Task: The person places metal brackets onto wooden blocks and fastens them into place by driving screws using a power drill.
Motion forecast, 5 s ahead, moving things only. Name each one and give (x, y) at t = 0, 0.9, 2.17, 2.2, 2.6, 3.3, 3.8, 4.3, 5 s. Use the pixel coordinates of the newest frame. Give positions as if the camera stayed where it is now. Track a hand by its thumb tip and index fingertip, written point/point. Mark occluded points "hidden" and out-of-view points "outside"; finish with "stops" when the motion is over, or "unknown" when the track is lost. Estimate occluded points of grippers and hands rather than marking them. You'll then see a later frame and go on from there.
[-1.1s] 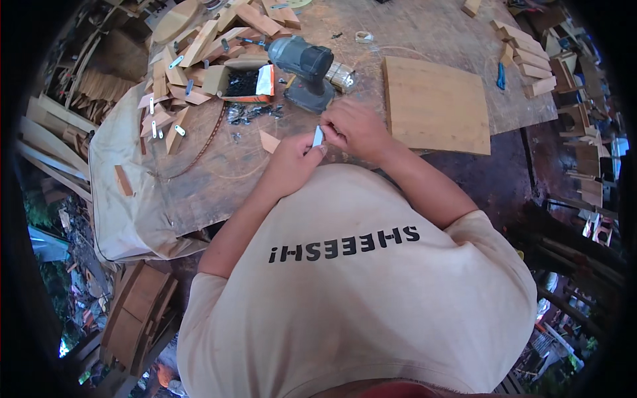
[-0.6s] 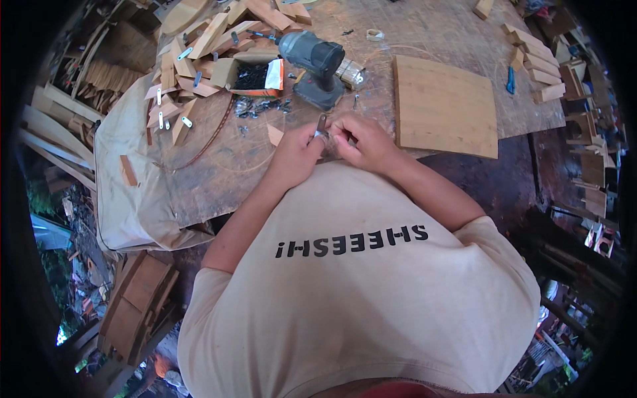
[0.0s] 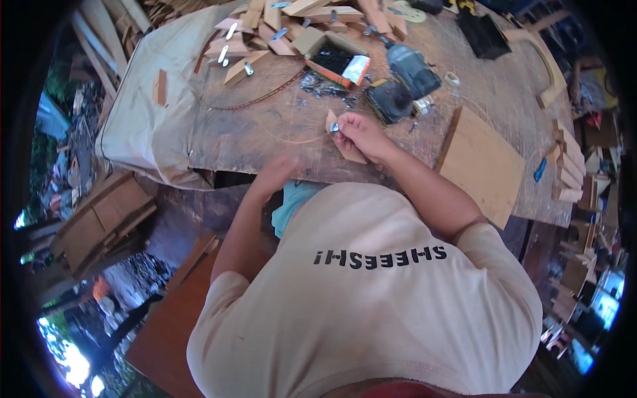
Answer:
small flat metal bracket: (334, 127) (346, 112) (342, 134) (341, 134) (345, 129) (322, 136) (327, 130) (338, 130) (351, 131)
left hand: (296, 162)/(300, 166) (284, 197)/(285, 205) (335, 141)/(341, 127) (335, 141)/(340, 126) (331, 141)/(336, 129) (317, 139)/(332, 139) (326, 135)/(333, 140) (349, 139)/(349, 130) (338, 129)/(338, 113)
right hand: (338, 122)/(337, 128) (350, 105)/(349, 111) (354, 129)/(352, 135) (353, 128)/(351, 134) (358, 122)/(356, 126) (347, 101)/(346, 97) (362, 108)/(362, 103) (358, 129)/(359, 131) (353, 127)/(353, 128)

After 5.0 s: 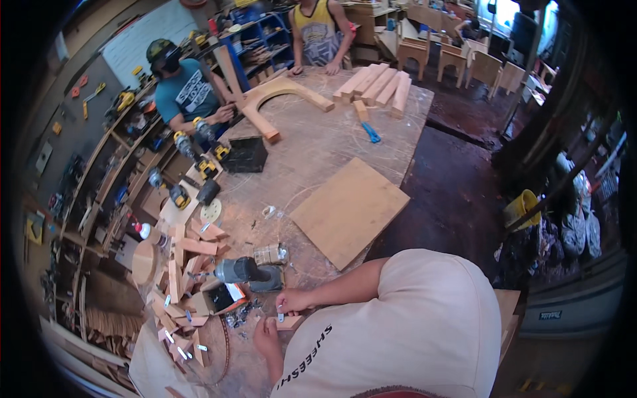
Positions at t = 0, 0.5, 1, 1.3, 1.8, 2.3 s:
left hand: (274, 322)/(263, 315) (278, 328)/(267, 328) (279, 326)/(289, 333) stops

